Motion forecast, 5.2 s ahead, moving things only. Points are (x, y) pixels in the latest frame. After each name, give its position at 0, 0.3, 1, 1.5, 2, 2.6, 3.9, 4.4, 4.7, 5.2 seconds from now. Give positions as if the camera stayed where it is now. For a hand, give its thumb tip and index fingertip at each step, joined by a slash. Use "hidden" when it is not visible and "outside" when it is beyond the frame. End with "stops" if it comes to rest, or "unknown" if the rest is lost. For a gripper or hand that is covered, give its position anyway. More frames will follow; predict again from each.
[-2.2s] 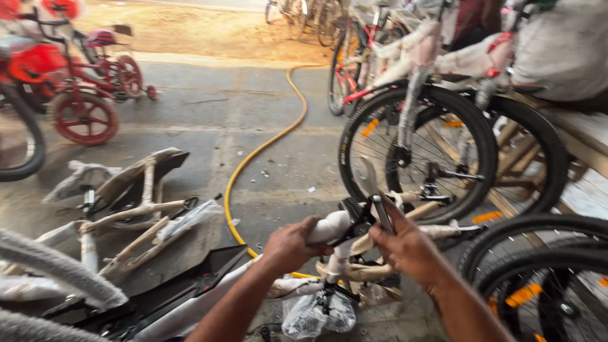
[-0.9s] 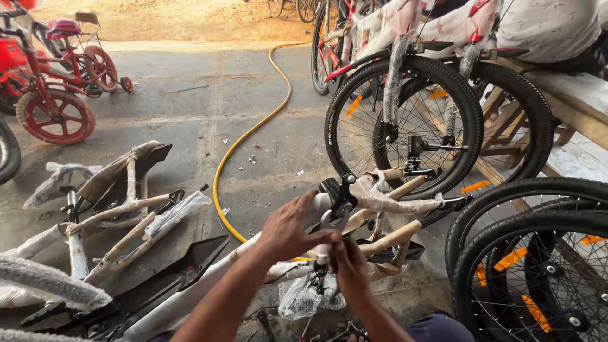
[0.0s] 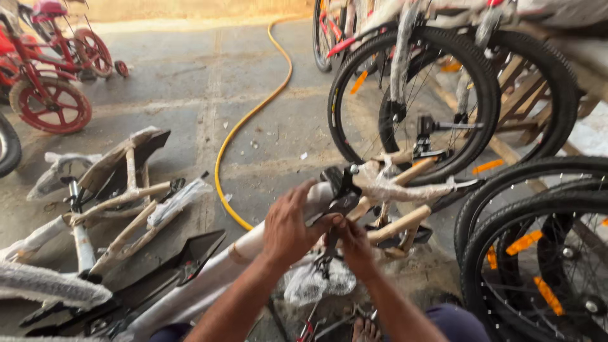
large flat steel wrench: (334, 228) (332, 238) (330, 246) (327, 252) (327, 244) (341, 338) outside stops
left hand: (336, 222)/(313, 189) (308, 251)/(311, 239) (325, 246)/(325, 252) (320, 250)/(322, 261) (330, 237)/(329, 223) (254, 318)/(254, 317) (257, 322)/(272, 332) (276, 338)/outside outside outside
right hand: (340, 220)/(327, 225) (339, 227)/(328, 239) (332, 240)/(323, 247) (330, 241)/(321, 250) (332, 240)/(328, 246) outside outside outside outside outside

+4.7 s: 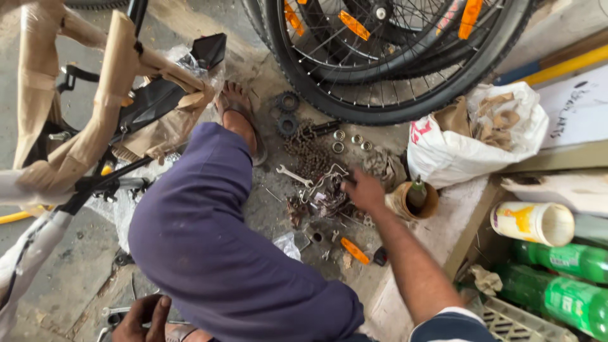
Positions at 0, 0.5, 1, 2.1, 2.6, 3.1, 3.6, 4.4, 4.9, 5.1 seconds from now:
black bottom bracket spindle: (325, 127) (325, 127) hidden (251, 233) (138, 232) (124, 217) (108, 224) (114, 245) (138, 251) (133, 257)
left hand: (165, 297)/(159, 297) (175, 290)/(168, 293) (171, 311)/(166, 314) (201, 287)/(193, 252) (69, 323)/(62, 295) (43, 307)/(42, 280) (7, 332)/outside outside outside outside/(30, 340)
right hand: (341, 184)/(349, 166) (312, 198)/(318, 179) (323, 140)/(321, 134) (260, 264)/(234, 233) (109, 274)/(80, 263) (107, 240)/(82, 216) (95, 247)/(66, 235) (117, 264)/(77, 248) (139, 272)/(102, 257) (135, 273)/(101, 255)

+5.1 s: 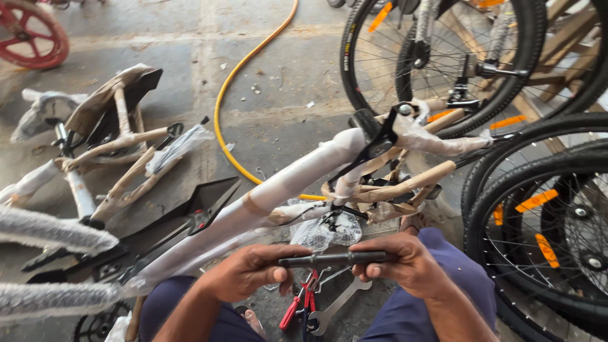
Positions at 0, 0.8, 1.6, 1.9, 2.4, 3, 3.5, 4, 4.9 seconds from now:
black bottom bracket spindle: (333, 259) (349, 245) (286, 108) (304, 74) (328, 95) (330, 99) (335, 103) (361, 153) hidden
left hand: (287, 276)/(309, 253) (299, 266)/(322, 242) (278, 100)/(259, 63) (296, 56)/(274, 36) (326, 81)/(315, 65) (333, 88)/(323, 74) (339, 91)/(328, 78) (337, 99)/(335, 101) unknown
right hand: (371, 271)/(357, 247) (384, 249)/(373, 232) (359, 231)/(365, 202) (361, 230)/(370, 202) (364, 242)/(370, 211) (361, 243)/(366, 213) (362, 242)/(367, 212) (359, 245)/(363, 213) (418, 322)/(424, 324)

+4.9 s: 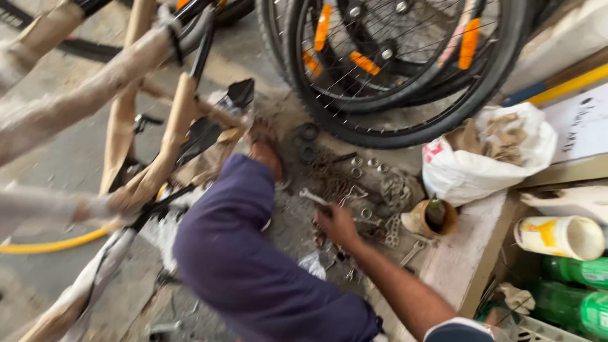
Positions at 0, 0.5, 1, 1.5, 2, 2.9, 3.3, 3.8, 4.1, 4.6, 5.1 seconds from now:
silver threaded bearing cup: (382, 168) (382, 168) (344, 186) (266, 224) outside outside outside outside outside outside outside
right hand: (313, 209)/(320, 204) (371, 171)/(380, 164) (366, 164)/(371, 150) (243, 149)/(237, 135) (130, 241)/(105, 215) (42, 55)/(56, 45) (30, 65)/(47, 57) (15, 68)/(30, 57) (9, 70)/(27, 60) (11, 71)/(35, 62) (7, 70)/(29, 60)

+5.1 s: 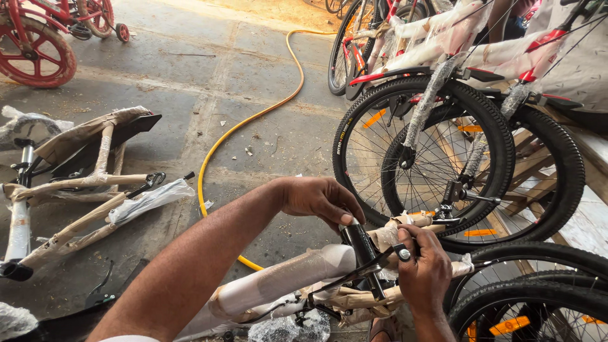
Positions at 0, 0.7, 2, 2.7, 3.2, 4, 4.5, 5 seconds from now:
left hand: (351, 220)/(362, 221) (356, 217)/(367, 220) (351, 215)/(362, 216) (363, 215)/(362, 218) (359, 216)/(349, 227) (361, 216)/(347, 225) (343, 222)/(368, 199) (339, 209)/(356, 194)

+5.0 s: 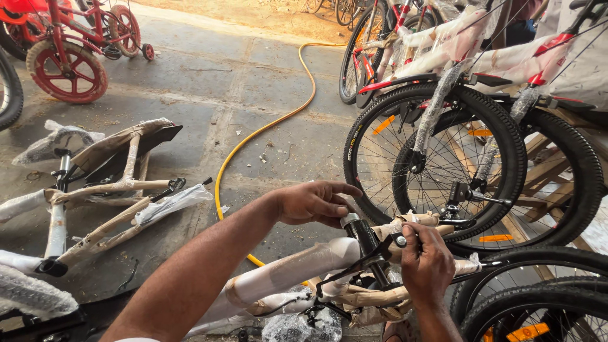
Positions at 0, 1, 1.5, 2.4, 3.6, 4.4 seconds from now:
silver threaded bearing cup: (350, 219) (354, 220) (353, 221) (353, 220) (348, 210) (348, 207)
left hand: (345, 209)/(362, 196) (349, 219)/(365, 216) (367, 213)/(369, 217) (353, 216)/(366, 217) (352, 202)/(354, 205) (344, 203)/(349, 193)
right hand: (409, 228)/(408, 226) (408, 228)/(407, 227) (408, 228)/(408, 227) (409, 228)/(407, 226) (401, 223)/(402, 220) (399, 219)/(399, 217)

